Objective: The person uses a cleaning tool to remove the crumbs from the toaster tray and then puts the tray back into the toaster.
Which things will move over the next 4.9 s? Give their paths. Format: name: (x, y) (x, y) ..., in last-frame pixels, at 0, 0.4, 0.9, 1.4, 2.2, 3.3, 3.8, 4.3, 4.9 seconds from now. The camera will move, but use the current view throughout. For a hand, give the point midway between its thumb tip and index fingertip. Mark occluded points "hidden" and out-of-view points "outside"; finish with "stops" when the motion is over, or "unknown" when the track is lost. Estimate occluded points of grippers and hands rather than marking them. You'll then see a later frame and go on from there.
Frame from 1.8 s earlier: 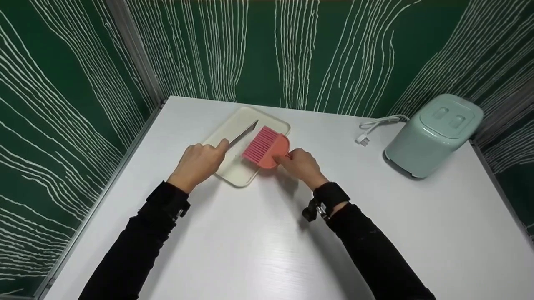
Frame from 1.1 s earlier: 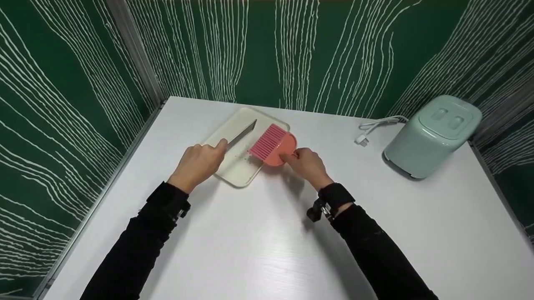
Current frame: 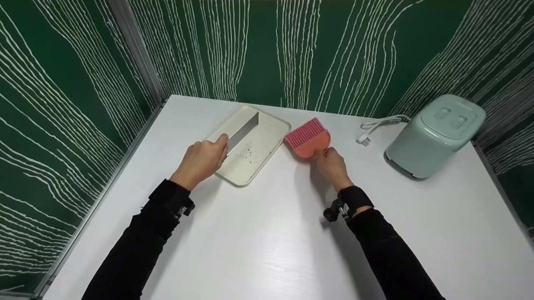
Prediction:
pink hand brush: (310, 142) (316, 144) (314, 151) (314, 152) (315, 154) (322, 151) stops
metal toaster crumb tray: (242, 132) (243, 131) (243, 130) (245, 130) (255, 128) (276, 130) (290, 134) (307, 135) (316, 136)
left hand: (234, 144) (236, 143) (238, 142) (240, 141) (251, 141) (277, 145) (292, 150) (311, 151) (321, 152)
right hand: (330, 153) (335, 156) (332, 164) (331, 165) (334, 167) (322, 162) (314, 154) (317, 155) (321, 156)

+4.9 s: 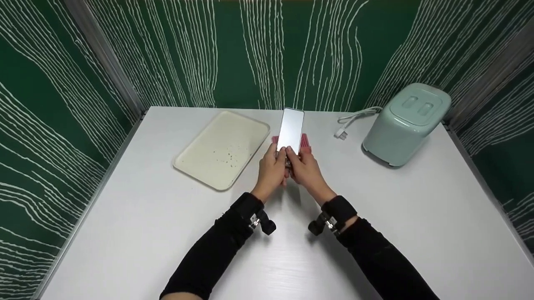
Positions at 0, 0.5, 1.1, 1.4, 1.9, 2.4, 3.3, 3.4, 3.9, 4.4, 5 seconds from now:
metal toaster crumb tray: (290, 134) (304, 137) (327, 139) (336, 143) (352, 154) (358, 168) (371, 175) (370, 176) (372, 179) (372, 174) (374, 169)
left hand: (297, 150) (310, 152) (327, 148) (335, 139) (366, 126) (404, 125) (420, 121) stops
right hand: (297, 153) (310, 153) (332, 156) (342, 161) (356, 170) (366, 178) (377, 194) (377, 195) (378, 192) (377, 186) (377, 177)

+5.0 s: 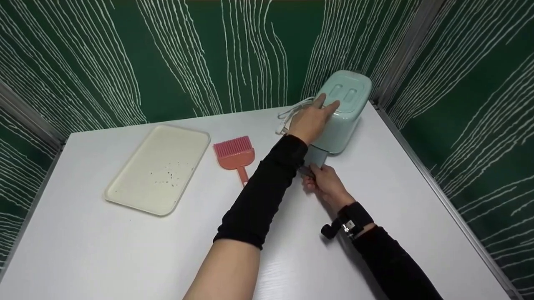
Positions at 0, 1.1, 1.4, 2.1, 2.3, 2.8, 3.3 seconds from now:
right hand: (319, 167) (320, 163) (324, 162) (326, 159) stops

